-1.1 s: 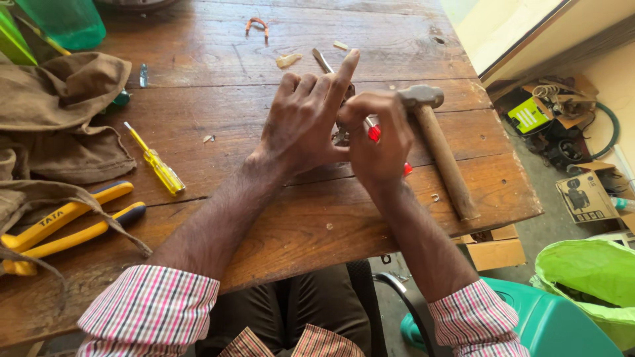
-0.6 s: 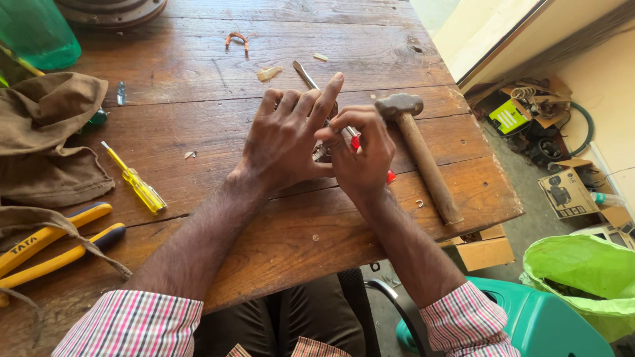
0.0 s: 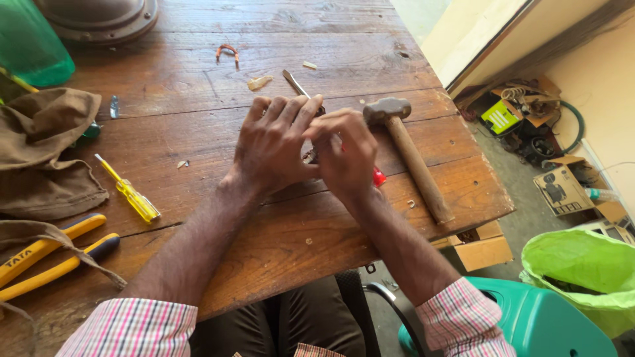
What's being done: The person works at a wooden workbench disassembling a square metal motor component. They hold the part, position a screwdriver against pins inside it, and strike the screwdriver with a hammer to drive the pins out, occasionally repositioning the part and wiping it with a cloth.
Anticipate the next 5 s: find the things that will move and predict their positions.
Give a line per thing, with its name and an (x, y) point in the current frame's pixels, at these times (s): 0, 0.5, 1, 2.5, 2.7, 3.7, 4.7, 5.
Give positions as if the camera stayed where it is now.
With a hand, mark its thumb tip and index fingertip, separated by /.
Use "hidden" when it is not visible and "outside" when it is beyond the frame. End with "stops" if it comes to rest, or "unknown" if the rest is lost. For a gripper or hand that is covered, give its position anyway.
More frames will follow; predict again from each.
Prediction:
square metal motor component: (296, 137) (298, 136) (301, 133) (304, 130) (306, 132) (307, 134) (321, 136) (325, 137)
long steel nail: hidden hidden hidden hidden hidden (342, 127) (362, 144) (363, 155)
left hand: (331, 157)/(316, 94) (341, 165)/(316, 94) (342, 167)/(310, 90) (341, 162)/(314, 98) (340, 162)/(313, 95) (339, 146)/(312, 98) (344, 141)/(335, 101) (344, 139)/(337, 103)
right hand: (313, 128)/(316, 129) (316, 126)/(320, 131) (317, 125)/(329, 121) (324, 119)/(326, 124) (326, 120)/(327, 126) (343, 137)/(357, 135) (362, 156)/(368, 179) (369, 175)/(382, 190)

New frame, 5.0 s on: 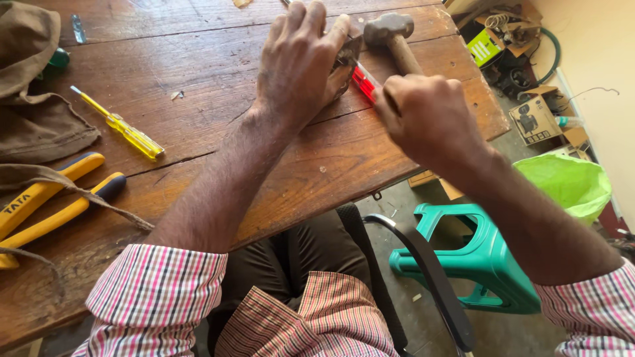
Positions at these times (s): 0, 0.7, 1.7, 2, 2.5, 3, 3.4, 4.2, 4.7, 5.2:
square metal motor component: (323, 60) (296, 51) (304, 64) (303, 60) (299, 60) stops
long steel nail: (369, 74) (376, 50) (364, 76) (357, 70) (352, 72) (354, 80) (340, 68) (348, 54) stops
wooden-handled hammer: (410, 67) (410, 67) (410, 67) (410, 67) (410, 67) (410, 67) (407, 77) (440, 116) (448, 103) (455, 101)
left hand: (344, 61)/(336, 17) (337, 89)/(298, 10) (337, 102)/(315, 17) (339, 100)/(310, 11) (339, 99)/(315, 12) (348, 76)/(351, 41) (334, 64)/(340, 42) (342, 52)/(334, 42) (347, 56)/(336, 41) (338, 54)/(334, 38)
right hand: (377, 96)/(389, 112) (385, 45)/(396, 46) (375, 77)/(392, 81) (370, 77)/(385, 75) (361, 77)/(376, 78) (350, 80)/(370, 73) (396, 90)/(420, 75) (428, 146)/(418, 153) (431, 131)/(431, 144) (438, 139)/(428, 146)

